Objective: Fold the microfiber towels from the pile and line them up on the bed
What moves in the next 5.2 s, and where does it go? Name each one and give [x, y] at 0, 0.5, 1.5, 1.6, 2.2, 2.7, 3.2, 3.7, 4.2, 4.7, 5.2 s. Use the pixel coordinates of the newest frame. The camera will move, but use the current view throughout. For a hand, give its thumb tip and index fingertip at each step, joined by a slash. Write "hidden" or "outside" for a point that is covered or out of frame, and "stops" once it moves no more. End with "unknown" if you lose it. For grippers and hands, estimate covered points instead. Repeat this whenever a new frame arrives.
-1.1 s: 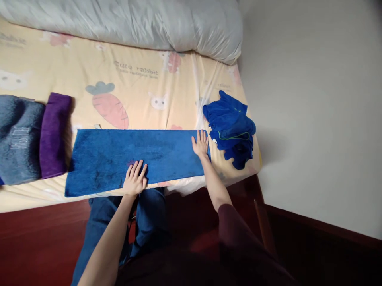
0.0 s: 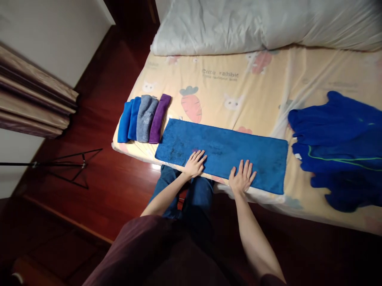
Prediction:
left hand: [202, 165]/[206, 156] [168, 142]/[167, 133] [174, 140]/[171, 131] [167, 146]/[165, 136] [167, 151]/[164, 141] [174, 189]/[174, 176] [175, 187]/[174, 176] [175, 187]/[175, 176] [191, 164]/[194, 162] [221, 128]/[224, 124] [224, 125]/[225, 122]
right hand: [235, 169]/[242, 161] [235, 169]/[243, 160] [244, 169]/[248, 160] [263, 174]/[270, 167] [270, 177]/[280, 172] [204, 209]/[202, 202] unknown

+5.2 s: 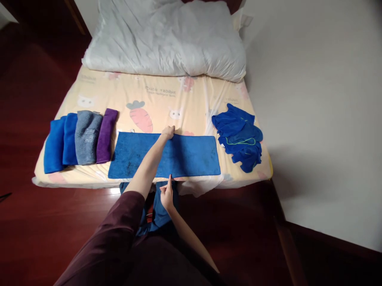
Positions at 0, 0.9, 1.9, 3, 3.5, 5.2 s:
blue microfiber towel with dark stains: [167, 156] [165, 155] [188, 142] [151, 162] [144, 231] [157, 157]
left hand: [173, 133]/[174, 131] [173, 133]/[175, 131] [137, 58]/[136, 59] [42, 40]/[45, 34] [48, 172]/[68, 142] [131, 178]/[130, 175]
right hand: [164, 188]/[171, 174] [165, 189]/[169, 174] [262, 146]/[261, 133] [259, 134]/[269, 131] [253, 212]/[257, 185] [175, 181]/[180, 183]

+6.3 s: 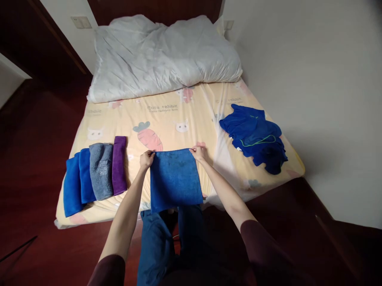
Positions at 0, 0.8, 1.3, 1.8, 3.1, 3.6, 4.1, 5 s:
blue microfiber towel with dark stains: [175, 178] [175, 177] [173, 164] [171, 161] [171, 161] [171, 161] [171, 161] [172, 170]
left hand: [154, 153]/[154, 152] [154, 154]/[155, 152] [149, 140]/[149, 139] [165, 145]/[162, 139] [155, 238]/[156, 227] [151, 204]/[148, 200] unknown
right hand: [189, 149]/[190, 152] [188, 149]/[190, 149] [185, 135]/[185, 137] [177, 143]/[177, 136] [199, 196]/[198, 186] [200, 189]/[197, 182] [195, 187]/[191, 183] [202, 195]/[195, 189]

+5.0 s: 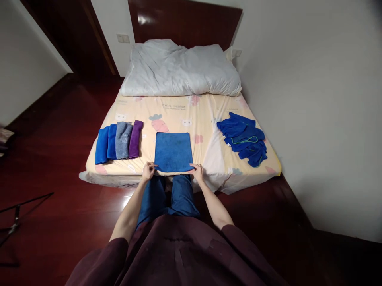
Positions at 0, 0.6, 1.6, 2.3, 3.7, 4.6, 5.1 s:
left hand: [154, 168]/[157, 166] [156, 165]/[157, 165] [155, 164]/[154, 164] [154, 163]/[152, 163] [160, 167]/[165, 160] [150, 170]/[155, 166] [150, 170]/[154, 166]
right hand: [194, 170]/[189, 165] [193, 169]/[189, 165] [191, 163]/[193, 167] [192, 162]/[192, 166] [185, 168]/[183, 161] [193, 173]/[187, 168] [193, 174]/[189, 170]

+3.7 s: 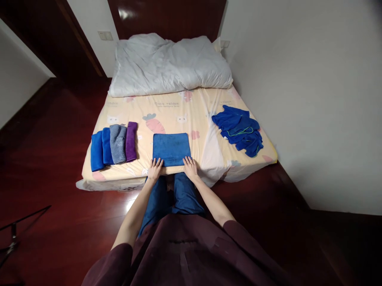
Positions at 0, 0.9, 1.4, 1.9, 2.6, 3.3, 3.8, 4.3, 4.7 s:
blue microfiber towel with dark stains: [172, 149] [171, 157] stops
left hand: [159, 168]/[163, 161] [149, 172]/[155, 168] [150, 172]/[153, 168] [152, 168]/[152, 170] [152, 167]/[149, 166] [157, 170]/[161, 162] [155, 171]/[161, 164] [152, 175]/[158, 167] [154, 168]/[155, 166]
right hand: [185, 166]/[182, 159] [193, 170]/[187, 165] [193, 171]/[189, 167] [190, 165]/[192, 170] [191, 164]/[192, 163] [187, 168]/[183, 162] [188, 167]/[183, 162] [194, 170]/[189, 164] unknown

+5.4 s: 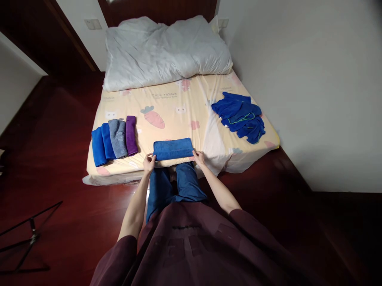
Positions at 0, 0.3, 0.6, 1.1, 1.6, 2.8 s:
left hand: [155, 155]/[153, 154] [158, 159]/[158, 154] [167, 163]/[169, 154] [164, 156]/[168, 150] [156, 164]/[162, 157] [155, 154]/[154, 155]
right hand: [193, 150]/[193, 155] [192, 154]/[190, 151] [184, 160]/[180, 153] [186, 155]/[180, 147] [190, 158]/[184, 151] unknown

